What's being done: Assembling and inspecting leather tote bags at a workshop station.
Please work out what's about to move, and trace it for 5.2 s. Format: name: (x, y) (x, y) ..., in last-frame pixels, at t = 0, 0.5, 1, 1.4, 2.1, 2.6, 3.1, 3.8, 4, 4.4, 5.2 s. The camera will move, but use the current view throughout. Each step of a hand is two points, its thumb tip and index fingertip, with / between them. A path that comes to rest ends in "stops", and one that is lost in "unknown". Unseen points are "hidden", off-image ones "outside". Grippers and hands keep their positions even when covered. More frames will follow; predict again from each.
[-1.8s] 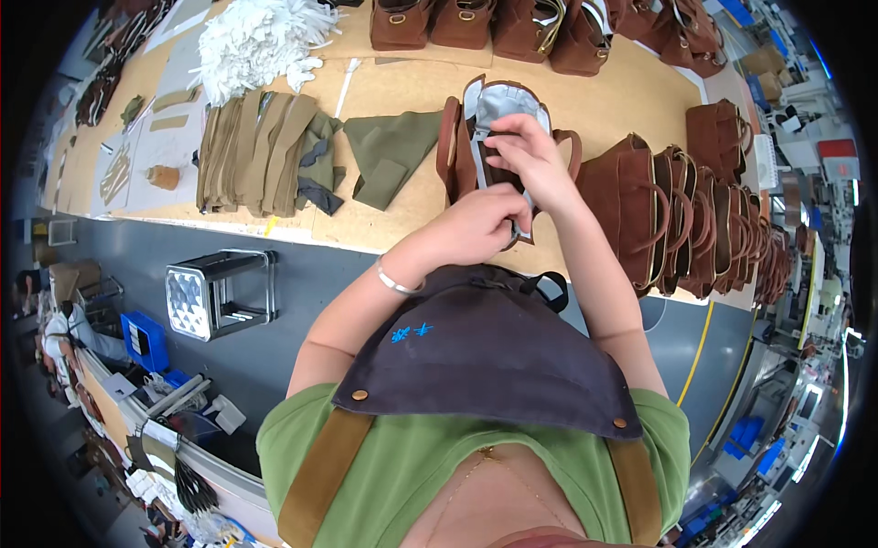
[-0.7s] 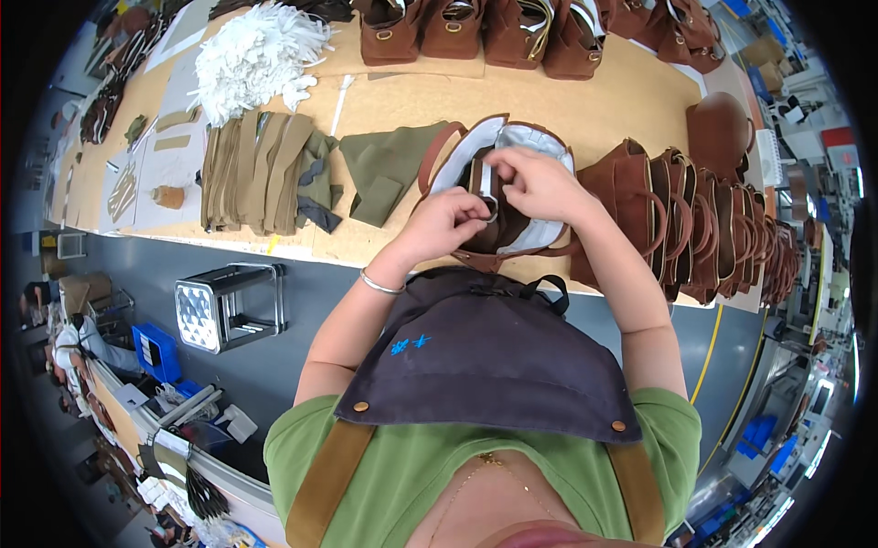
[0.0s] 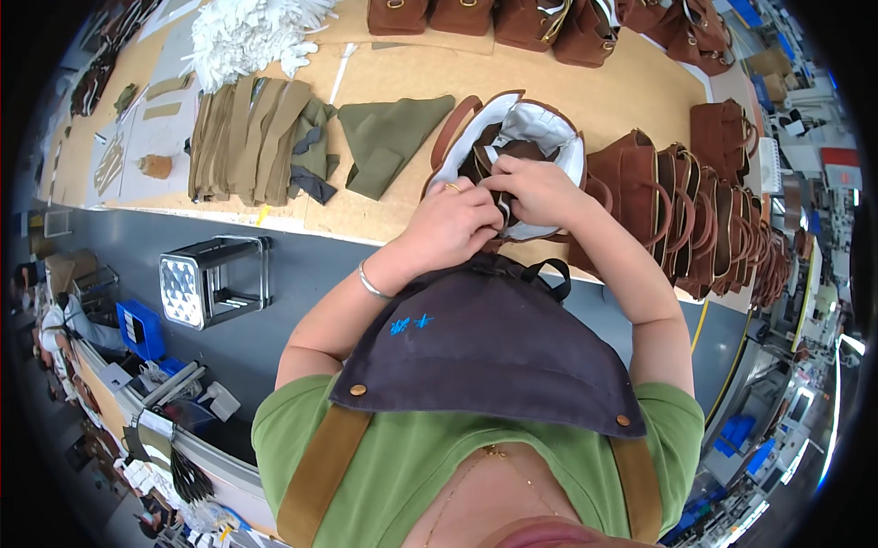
left hand: (485, 225)/(489, 219) (471, 226)/(481, 220) (474, 225)/(496, 218) (472, 216)/(490, 197) (502, 185)/(499, 180) (505, 182)/(496, 173) (505, 178)/(497, 171) (494, 155)/(493, 164) (499, 163)/(499, 167) stops
right hand: (515, 199)/(494, 192) (513, 206)/(488, 196) (513, 204)/(488, 190) (518, 214)/(506, 202) (529, 163)/(525, 154) (532, 164)/(524, 158) (529, 155)/(517, 153) (523, 158)/(509, 152) (521, 158)/(508, 154) (518, 158)/(508, 151) (514, 162)/(507, 155)

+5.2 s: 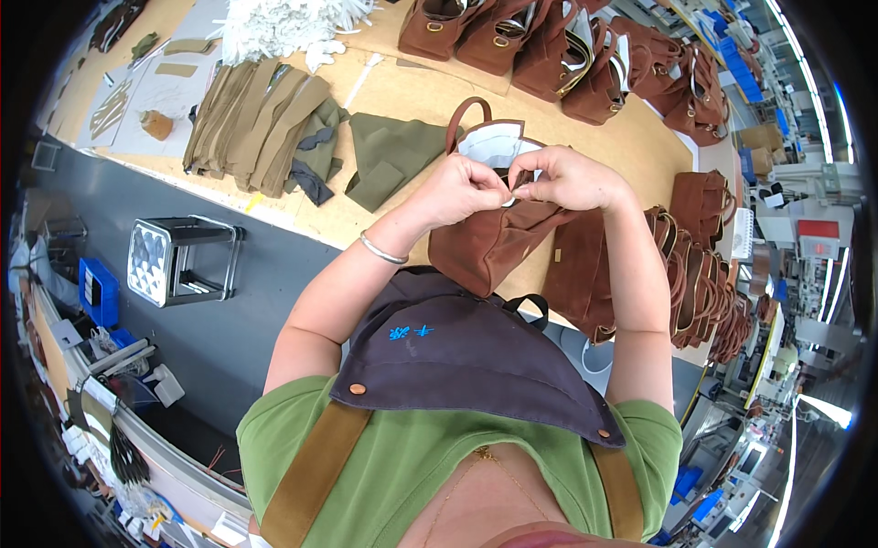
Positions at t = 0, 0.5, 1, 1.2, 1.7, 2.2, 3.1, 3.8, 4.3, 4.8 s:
left hand: (505, 198)/(506, 202) (502, 216)/(494, 202) (505, 217)/(498, 209) (508, 214)/(498, 209) (510, 213)/(501, 210) (512, 213)/(500, 212) (511, 215)/(500, 214) (504, 215)/(503, 191) (505, 215)/(500, 212) (505, 204)/(498, 191)
right hand: (519, 200)/(513, 193) (527, 196)/(519, 190) (531, 200)/(519, 195) (529, 202)/(517, 197) (528, 203)/(517, 200) (529, 204)/(518, 201) (533, 206)/(517, 207) (526, 214)/(520, 209) (524, 210)/(517, 203) (519, 177)/(509, 174)

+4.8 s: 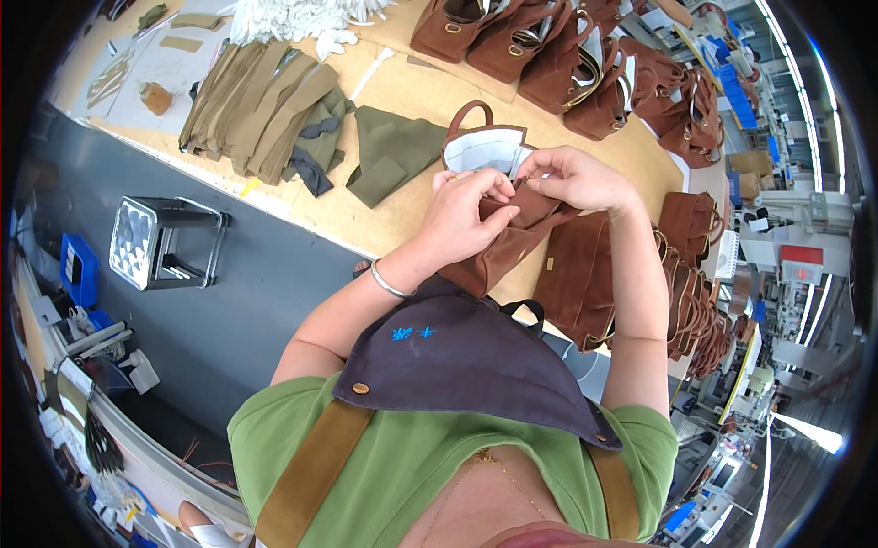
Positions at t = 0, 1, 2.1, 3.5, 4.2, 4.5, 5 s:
brown leather tote bag with pale lining: (499, 212) (501, 212) (499, 211) (488, 207) (475, 186) (463, 184) (472, 190)
left hand: (512, 211)/(507, 198) (512, 195)/(503, 197) (507, 197)/(500, 197) (423, 170)/(443, 161) (470, 216)/(472, 208) (446, 231)/(457, 223) (432, 222)/(449, 221)
right hand: (528, 185)/(517, 181) (528, 189)/(522, 186) (522, 195)/(519, 193) (511, 200)/(510, 198) (525, 222)/(522, 206) (500, 237)/(495, 224) (476, 238)/(478, 229)

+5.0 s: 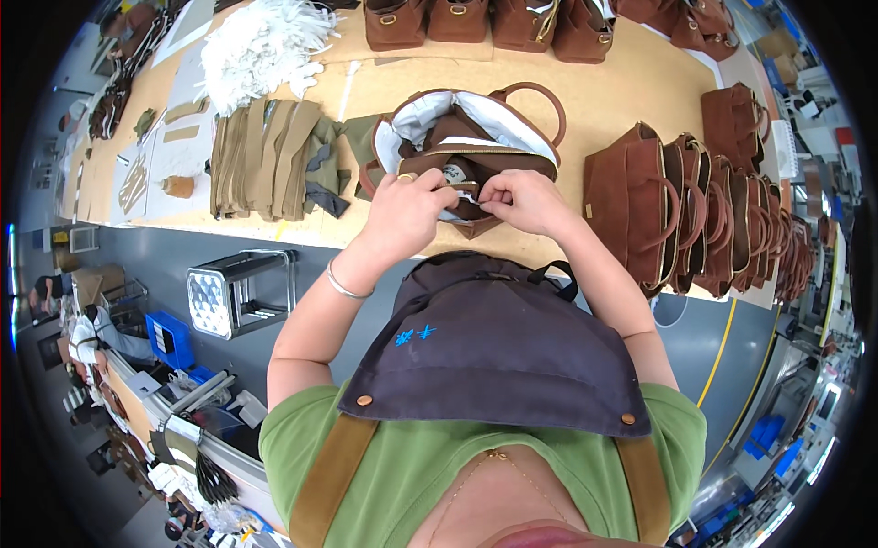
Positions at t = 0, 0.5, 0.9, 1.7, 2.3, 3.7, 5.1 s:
brown leather tote bag with pale lining: (464, 164) (480, 173) (482, 175) (485, 185) stops
left hand: (431, 210)/(448, 203) (463, 181)/(461, 176) (460, 164)/(458, 156) (461, 163)/(460, 151) (463, 166)/(463, 156) (464, 173)/(455, 159) (471, 151)/(461, 144)
right hand: (487, 210)/(487, 200) (491, 179)/(500, 176) (488, 151)/(502, 154) (486, 144)/(491, 150) (481, 144)/(488, 149) (492, 162)/(484, 165) (496, 168)/(500, 169)

